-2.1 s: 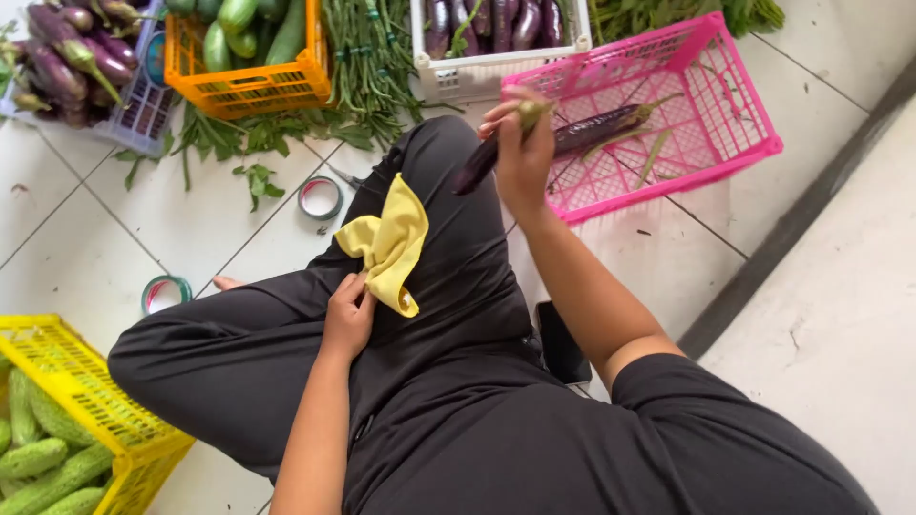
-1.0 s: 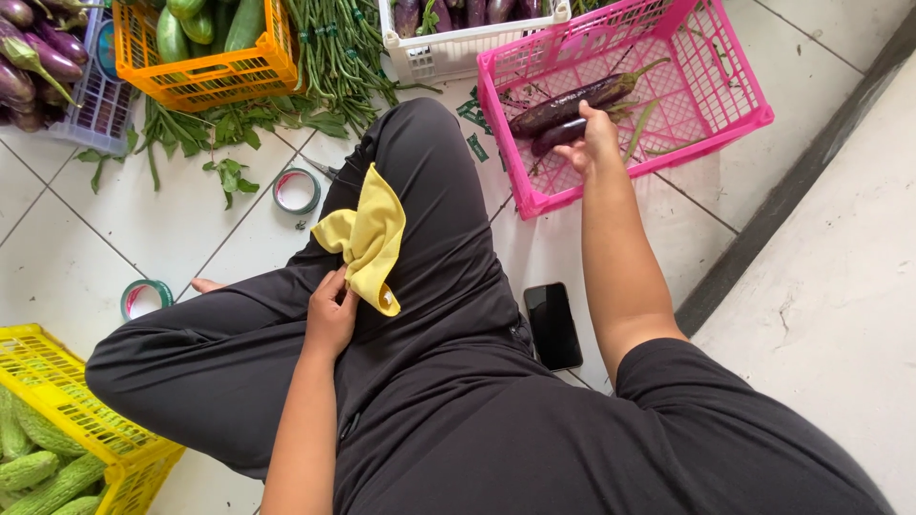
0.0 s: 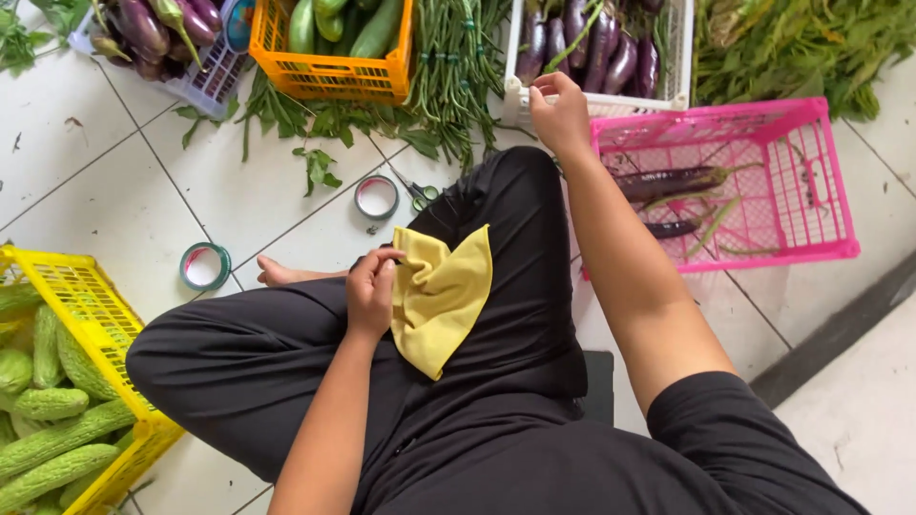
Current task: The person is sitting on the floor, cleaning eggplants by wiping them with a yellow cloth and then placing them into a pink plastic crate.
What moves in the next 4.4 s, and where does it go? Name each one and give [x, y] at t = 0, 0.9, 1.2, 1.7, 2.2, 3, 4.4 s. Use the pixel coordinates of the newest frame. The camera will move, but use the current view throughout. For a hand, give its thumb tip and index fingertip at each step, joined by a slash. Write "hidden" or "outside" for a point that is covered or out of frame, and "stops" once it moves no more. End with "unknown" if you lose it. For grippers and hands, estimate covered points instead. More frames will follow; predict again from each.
plump purple eggplant with long stem: hidden outside outside outside [335, 249] [331, 265] [315, 276]
yellow cloth: [438, 296] [443, 294] [444, 298] [440, 292] [417, 311] [343, 259] [361, 315]
left hand: [389, 269]/[404, 260] [413, 270]/[411, 265] [413, 274]/[410, 270] [409, 265]/[407, 266] [332, 241]/[352, 226] [321, 271]/[336, 251] [291, 283]/[320, 275]
right hand: [535, 92]/[536, 89] [536, 20]/outside [542, 5]/outside outside [396, 276]/[367, 260] [351, 261]/[347, 246] [347, 310]/[345, 284]

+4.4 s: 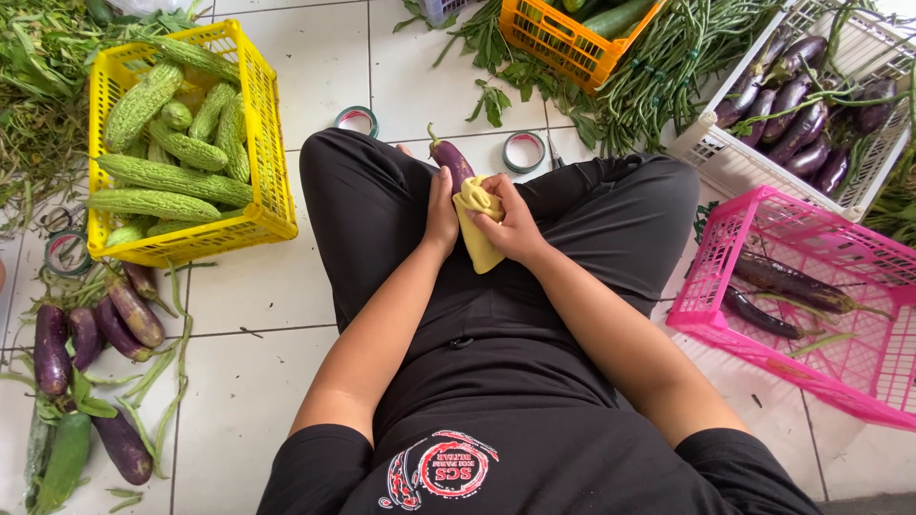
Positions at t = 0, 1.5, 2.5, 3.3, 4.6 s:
plump purple eggplant with long stem: [458, 175] [470, 175] [493, 195] [474, 181] [490, 199]
yellow cloth: [479, 222] [484, 214] [507, 193] [485, 217] [499, 201]
left hand: [442, 167]/[460, 177] [461, 171]/[474, 176] [486, 191]/[498, 193] [456, 177]/[473, 188] [480, 190]/[496, 198]
right hand: [468, 213]/[479, 192] [479, 199]/[490, 182] [511, 177]/[525, 163] [474, 209]/[486, 189] [493, 193]/[508, 171]

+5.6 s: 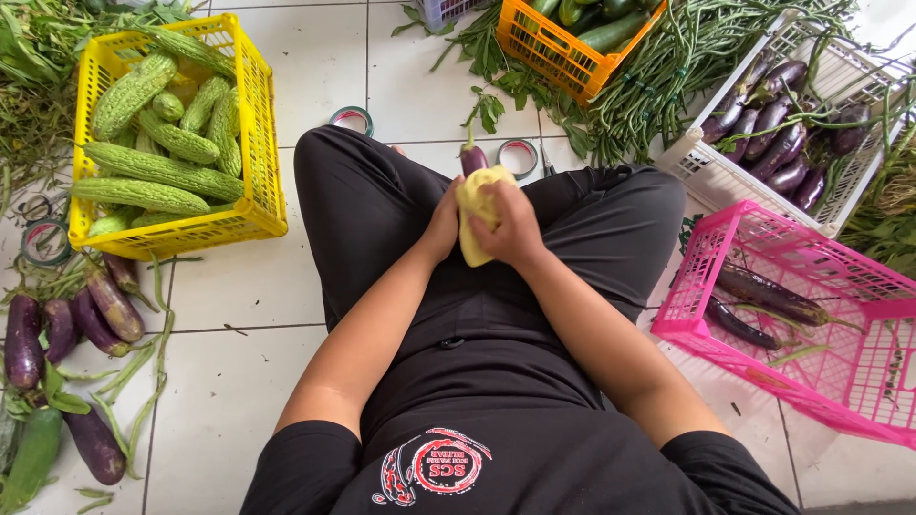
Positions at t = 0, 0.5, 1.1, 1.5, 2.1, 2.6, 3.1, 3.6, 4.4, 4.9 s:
plump purple eggplant with long stem: [475, 183] [458, 178] [475, 183] [495, 207] [479, 184] [462, 176] [471, 182] [485, 204] [470, 185] [490, 216]
yellow cloth: [481, 210] [471, 214] [479, 215] [513, 194] [492, 208] [474, 220] [481, 202] [490, 207] [477, 218] [509, 198]
left hand: [462, 178]/[481, 180] [439, 173]/[461, 177] [463, 181]/[470, 203] [490, 196]/[502, 204] [469, 180]/[486, 188] [448, 176]/[463, 191] [468, 189]/[483, 202] [479, 194]/[495, 203] [458, 185]/[473, 202] [493, 202]/[506, 203]
right hand: [469, 217]/[482, 188] [450, 245]/[455, 217] [473, 215]/[487, 186] [514, 178]/[527, 163] [493, 192]/[505, 172] [461, 218]/[472, 192] [457, 229]/[459, 210] [484, 203]/[498, 177] [465, 227]/[473, 197] [512, 182]/[524, 168]

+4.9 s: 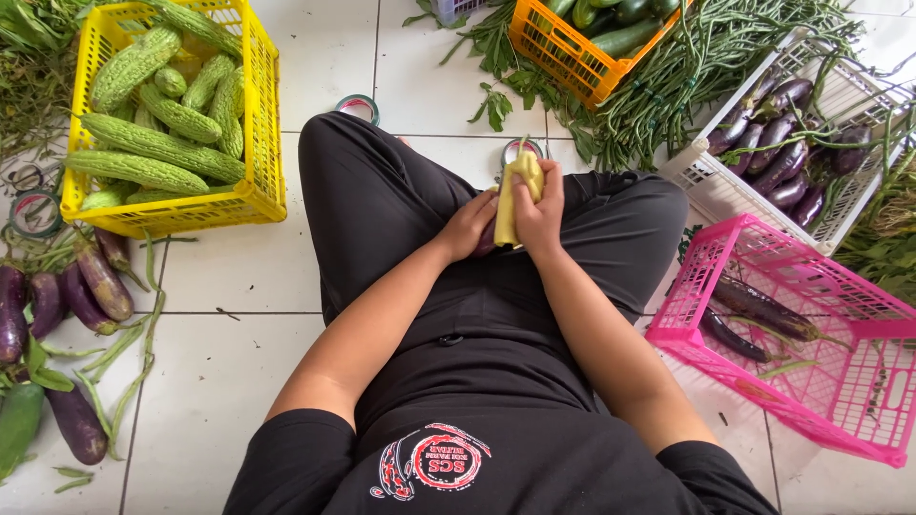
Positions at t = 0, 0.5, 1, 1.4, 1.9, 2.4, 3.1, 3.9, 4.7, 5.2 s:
plump purple eggplant with long stem: [497, 212] [486, 196] [461, 173] [497, 204] [484, 188] [470, 174] [450, 164] [452, 162] [481, 189] [478, 188]
yellow cloth: [517, 195] [499, 200] [474, 219] [518, 196] [500, 204] [484, 197] [466, 204] [492, 198] [505, 217] [520, 196]
left hand: [501, 198]/[513, 199] [481, 187]/[494, 191] [447, 170]/[464, 179] [496, 193]/[508, 197] [479, 186]/[493, 190] [461, 176]/[474, 176] [438, 159]/[464, 157] [466, 174]/[439, 149] [506, 206]/[496, 200] [495, 184]/[493, 181]
right hand: [521, 178]/[534, 165] [502, 187]/[513, 166] [460, 231]/[470, 202] [519, 175]/[530, 169] [504, 185]/[512, 173] [454, 236]/[460, 219] [459, 217]/[468, 167] [488, 189]/[490, 186] [515, 175]/[501, 196] [539, 174]/[533, 164]

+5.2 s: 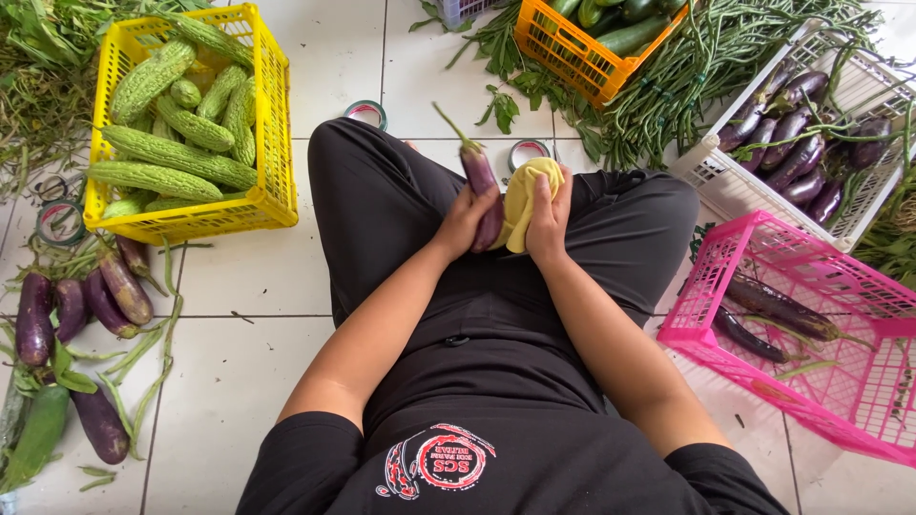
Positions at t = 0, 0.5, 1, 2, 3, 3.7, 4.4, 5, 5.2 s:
plump purple eggplant with long stem: [484, 192] [486, 194] [488, 188] [501, 203] [464, 179] [468, 180] [471, 182] [468, 181] [497, 206]
yellow cloth: [525, 199] [510, 213] [520, 191] [532, 181] [480, 225] [475, 225] [479, 222] [476, 234] [520, 198]
left hand: [500, 188]/[499, 185] [493, 185]/[497, 183] [494, 185]/[488, 190] [493, 189]/[506, 197] [448, 169]/[465, 182] [458, 164]/[471, 192] [462, 172]/[474, 186] [457, 163]/[474, 177] [502, 190]/[511, 193]
right hand: [544, 177]/[539, 168] [508, 185]/[513, 190] [517, 187]/[537, 179] [529, 175]/[548, 163] [471, 228]/[481, 207] [465, 230]/[476, 207] [473, 226]/[483, 203] [470, 240]/[482, 213] [522, 185]/[538, 172]

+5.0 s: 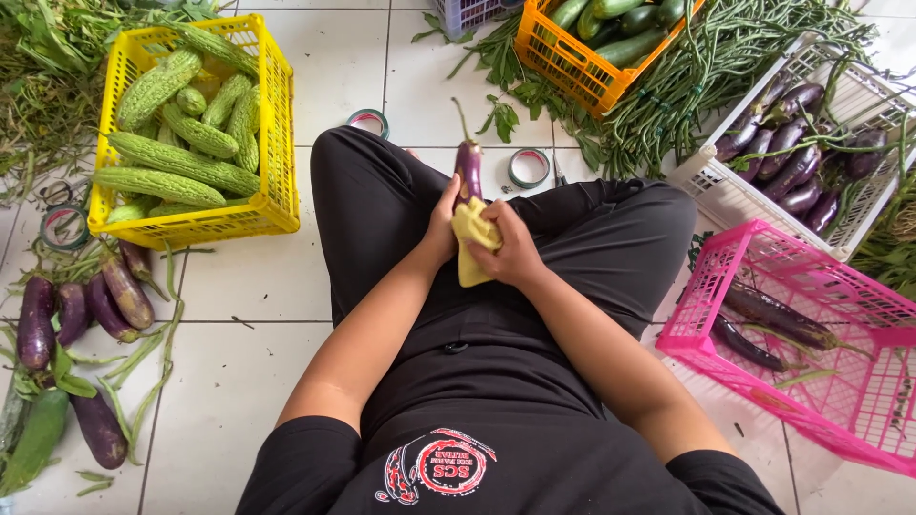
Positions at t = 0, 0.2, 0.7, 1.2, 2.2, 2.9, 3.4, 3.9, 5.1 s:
plump purple eggplant with long stem: [468, 186] [496, 211] [498, 214] [480, 187] [462, 183] [469, 183] [486, 199] [500, 214] [483, 192]
yellow cloth: [475, 239] [519, 202] [508, 207] [481, 225] [464, 217] [471, 220] [487, 211] [512, 199] [478, 214]
left hand: [456, 169]/[474, 183] [501, 195]/[510, 198] [496, 197]/[507, 201] [471, 182]/[484, 184] [443, 176]/[461, 185] [458, 178]/[473, 177] [474, 192]/[484, 193] [498, 193]/[506, 195] [462, 181]/[480, 188]
right hand: [470, 244]/[482, 218] [521, 190]/[536, 177] [506, 197]/[519, 184] [478, 224]/[489, 204] [459, 216]/[472, 202] [468, 218]/[477, 205] [483, 207]/[495, 198] [518, 185]/[531, 179] [471, 214]/[478, 200]

